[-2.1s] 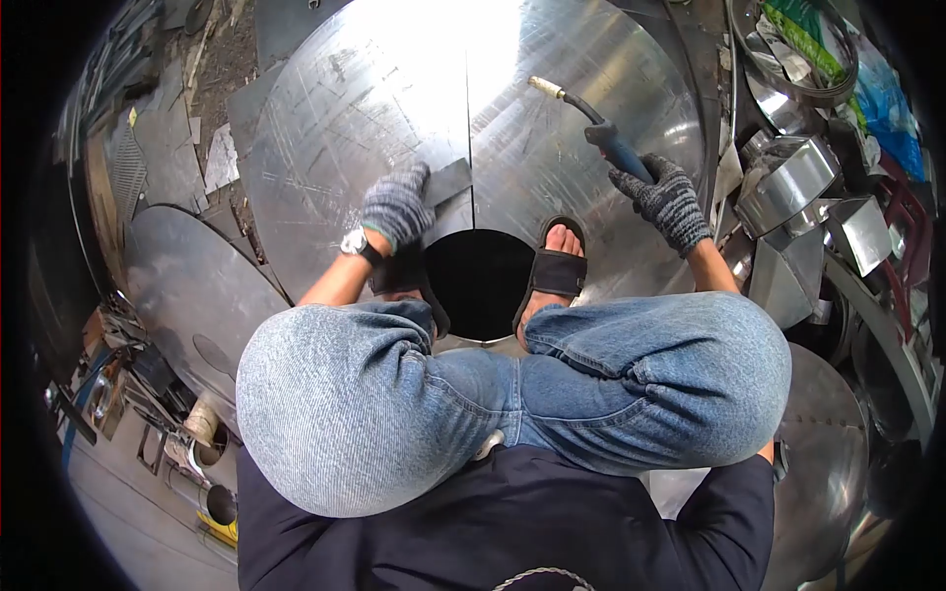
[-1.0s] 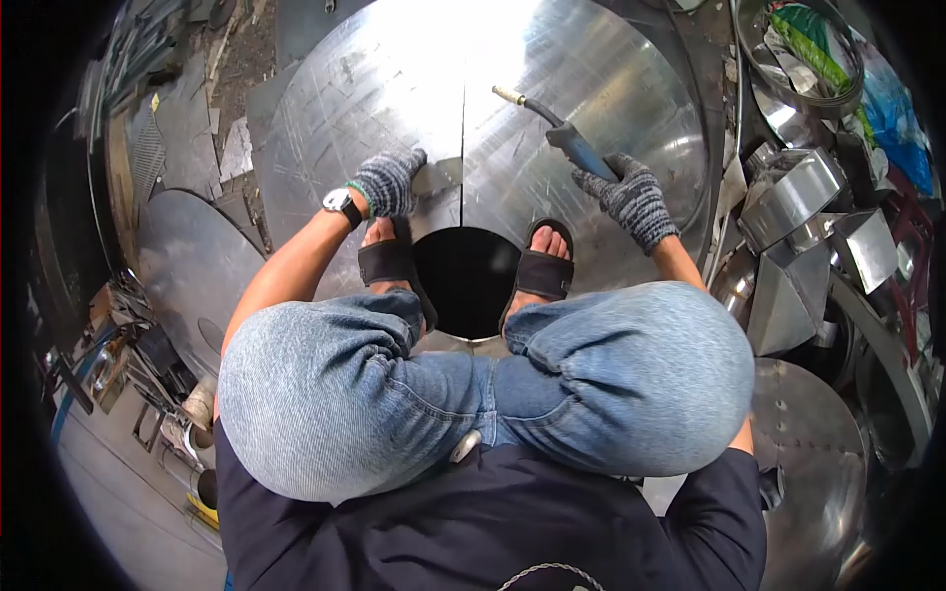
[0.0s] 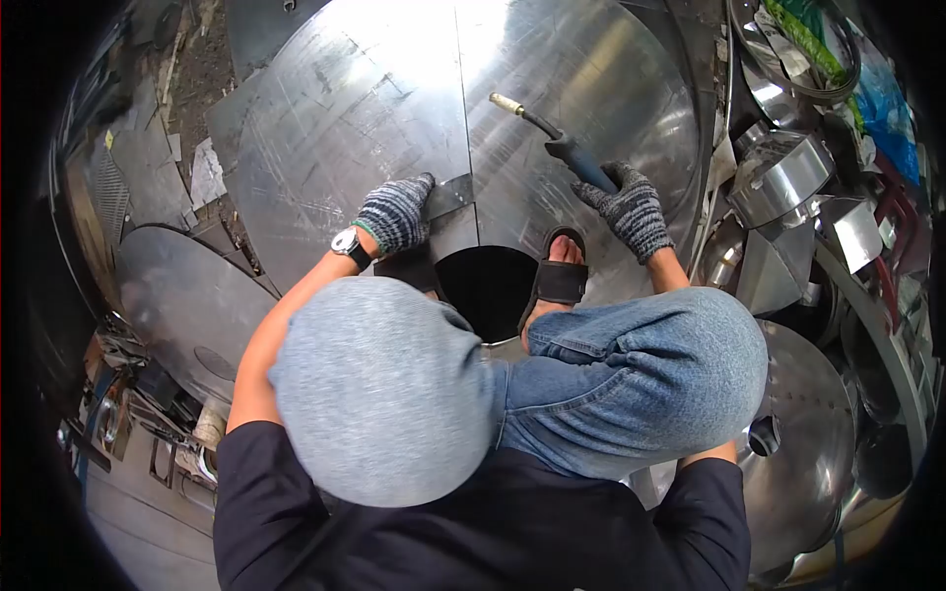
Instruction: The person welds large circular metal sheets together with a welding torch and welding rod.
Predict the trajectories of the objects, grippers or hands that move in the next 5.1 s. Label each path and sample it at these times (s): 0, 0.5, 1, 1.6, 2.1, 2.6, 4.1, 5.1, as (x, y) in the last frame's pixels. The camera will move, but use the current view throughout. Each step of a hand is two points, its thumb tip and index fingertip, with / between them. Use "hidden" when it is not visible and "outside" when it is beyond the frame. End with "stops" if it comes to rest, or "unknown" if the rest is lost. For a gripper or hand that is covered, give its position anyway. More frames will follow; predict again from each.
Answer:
welding torch with blue handle: (568, 149) (570, 158) (559, 202) (546, 232) (529, 248) (519, 253) (534, 256) (528, 261)
right hand: (579, 189)/(606, 172) (588, 193)/(613, 173) (578, 234)/(570, 190) (586, 246)/(573, 225) (558, 277)/(562, 249) (541, 285)/(553, 251) (561, 287)/(565, 249) (553, 292)/(555, 254)

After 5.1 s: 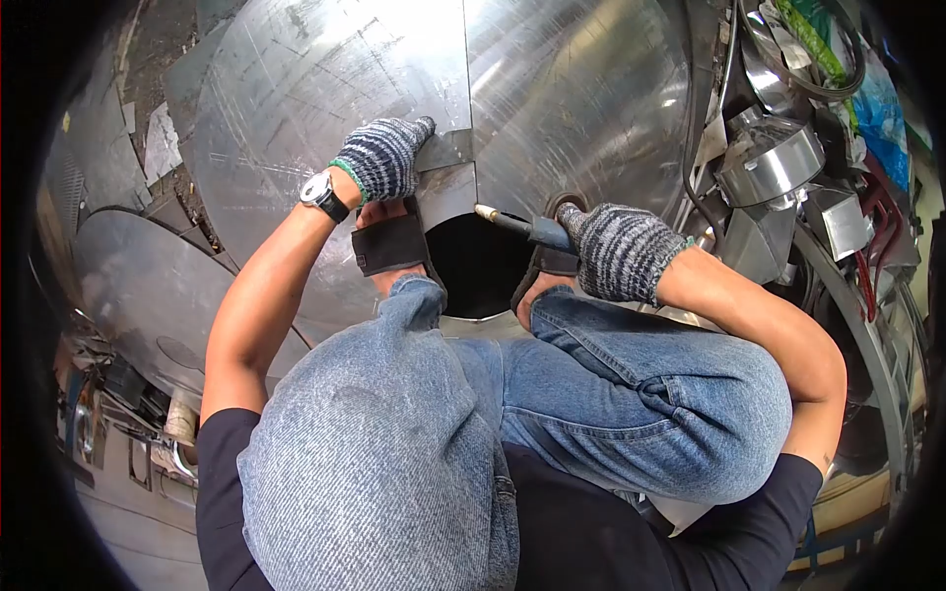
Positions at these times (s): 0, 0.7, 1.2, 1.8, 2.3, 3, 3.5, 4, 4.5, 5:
welding torch with blue handle: (547, 232) (554, 228) (548, 234) (584, 196) (621, 219) (624, 218) (620, 202) (625, 206) (635, 205) (641, 209)
small flat rectangular metal plate: (443, 151) (444, 150) (445, 150) (445, 149) (441, 141) (442, 146) (458, 166) (454, 152) (465, 179) (457, 144)
left hand: (408, 169)/(421, 130) (407, 170)/(420, 134) (419, 164)/(425, 130) (407, 164)/(421, 132) (406, 148)/(430, 112) (423, 175)/(412, 140) (448, 193)/(450, 204) (454, 176)/(434, 174) (475, 199)/(467, 208) (452, 155)/(421, 162)
right hand: (577, 268)/(577, 224) (596, 261)/(574, 219) (572, 272)/(573, 221) (614, 231)/(607, 195) (632, 251)/(635, 215) (638, 258)/(641, 218) (625, 238)/(632, 204) (627, 234)/(635, 202) (635, 234)/(644, 204) (637, 243)/(647, 210)

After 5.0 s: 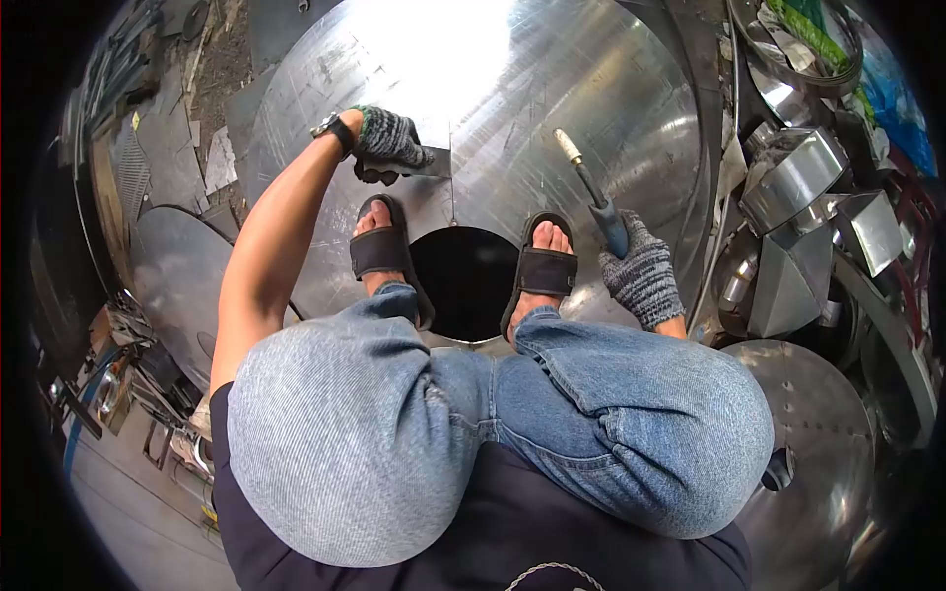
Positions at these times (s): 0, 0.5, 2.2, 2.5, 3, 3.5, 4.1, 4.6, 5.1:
welding torch with blue handle: (608, 216) (602, 214) (491, 210) (501, 220) (487, 214) (498, 205) (497, 213) (482, 215) (493, 217)
small flat rectangular metal plate: (426, 163) (438, 197) hidden (249, 176) (290, 168) (374, 118) (480, 156) stops
left hand: (419, 171)/(398, 178) (426, 187)/(424, 212) (172, 131)/(218, 141) (268, 205)/(291, 172) (325, 230)/(329, 190) (381, 155)/(395, 145) (459, 176)/(467, 168) stops
right hand: (605, 251)/(617, 217) (603, 249)/(613, 217) (521, 229)/(534, 221) (524, 241)/(528, 221) (526, 243)/(508, 221) (522, 230)/(524, 215) (526, 235)/(535, 216) (517, 240)/(478, 217) (526, 240)/(534, 223)

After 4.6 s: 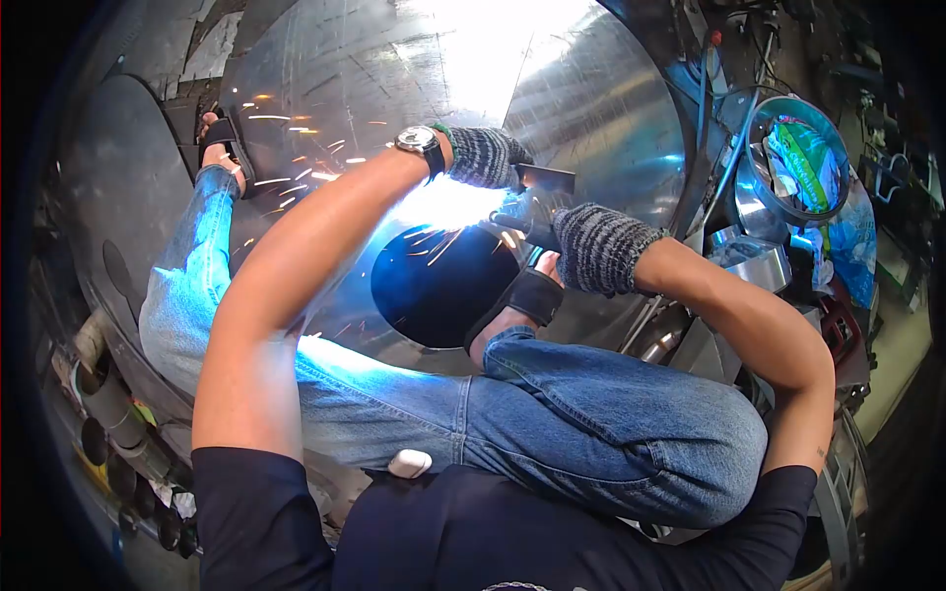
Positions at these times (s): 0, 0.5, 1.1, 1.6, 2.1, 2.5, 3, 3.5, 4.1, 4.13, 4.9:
welding torch with blue handle: (538, 232) (540, 237) (540, 234) (545, 234) (535, 235) (535, 239) (536, 244) (591, 201) (574, 241) (570, 244) (552, 234)
small flat rectangular metal plate: (542, 179) (538, 176) (538, 196) (536, 193) (537, 195) (536, 195) (537, 195) (514, 44) (494, 110) (495, 109) (517, 78)
left hand: (517, 190)/(520, 177) (509, 188)/(513, 182) (504, 198)/(523, 197) (508, 199)/(523, 204) (509, 197)/(522, 197) (505, 198)/(515, 197) (502, 197)/(518, 195) (491, 78)/(500, 77) (507, 152)/(464, 108) (507, 153)/(464, 109) (515, 104)/(505, 115)
right hand: (568, 269)/(531, 231) (570, 270)/(575, 257) (564, 272)/(546, 241) (555, 267)/(551, 249) (558, 270)/(559, 250) (559, 305)/(514, 229) (544, 271)/(530, 246) (605, 227)/(604, 221) (566, 250)/(580, 243) (563, 254)/(576, 247) (543, 247)/(573, 261)

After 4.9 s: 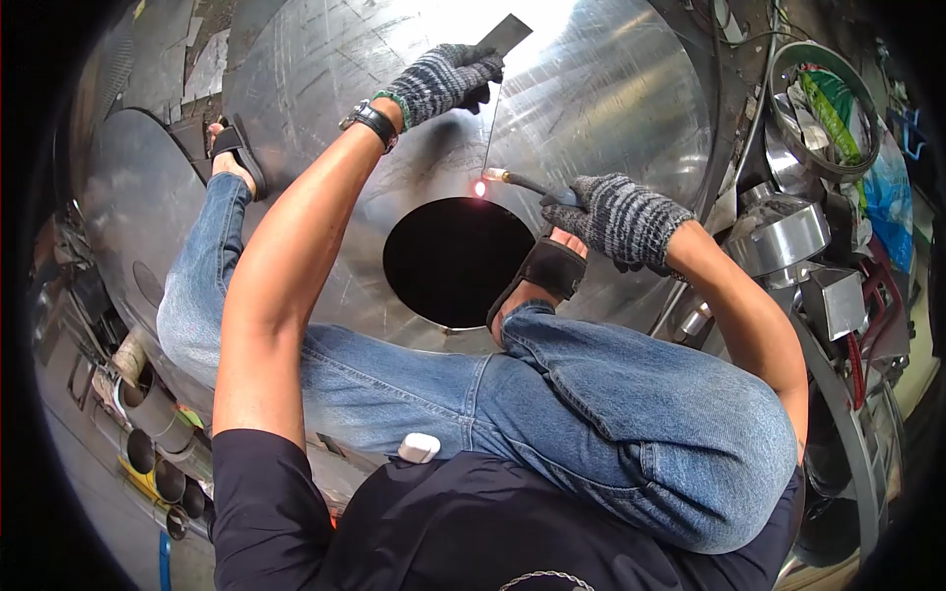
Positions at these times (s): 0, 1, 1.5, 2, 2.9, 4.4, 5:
welding torch with blue handle: (559, 198) (607, 156) (618, 143) (568, 194) (595, 177) outside hidden
small flat rectangular metal plate: (501, 38) (481, 45) (425, 72) (381, 31) (497, 78) outside hidden
left hand: (502, 65)/(497, 79) (507, 82)/(464, 60) (446, 108)/(399, 92) (392, 53)/(382, 81) (534, 119)/(473, 105) outside unknown
right hand: (549, 213)/(587, 226) (596, 164)/(616, 154) (607, 153)/(624, 164) (565, 212)/(589, 207) (595, 235)/(609, 221) outside unknown

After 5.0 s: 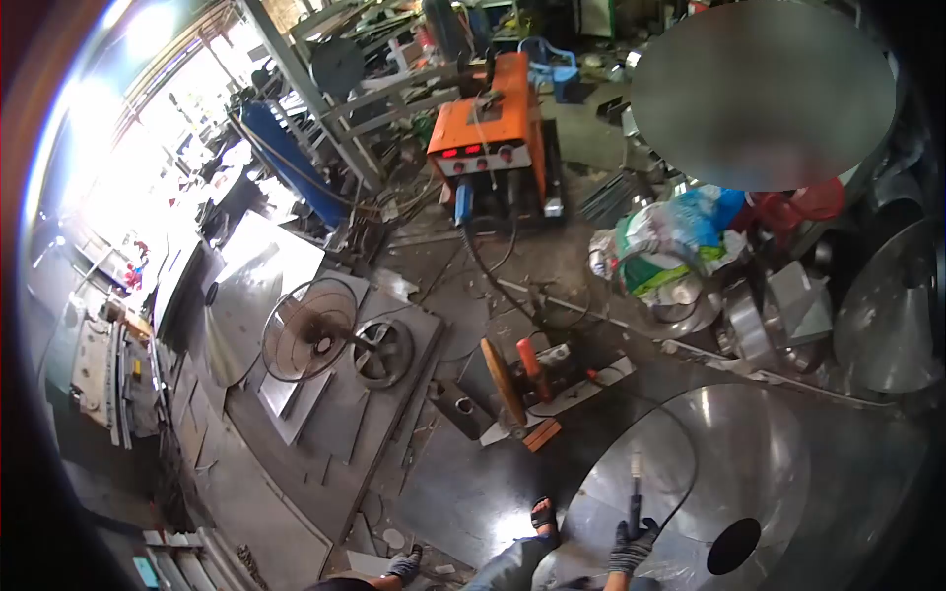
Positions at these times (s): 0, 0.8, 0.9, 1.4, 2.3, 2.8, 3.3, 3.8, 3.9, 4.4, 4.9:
welding torch with blue handle: (636, 505) hidden hidden hidden outside outside outside outside outside (565, 582) outside
small flat rectangular metal plate: (527, 530) (402, 511) (375, 500) (467, 515) (452, 472) (481, 477) (514, 481) hidden hidden hidden hidden
left hand: (421, 545)/(413, 554) (406, 519)/(398, 524) (384, 508)/(373, 508) (482, 519)/(471, 520) (427, 461)/(424, 452) (545, 583)/(557, 573) (505, 488)/(503, 482) (576, 456)/(571, 453) (571, 453)/(569, 449) (595, 467)/(596, 461) (601, 483)/(603, 482)

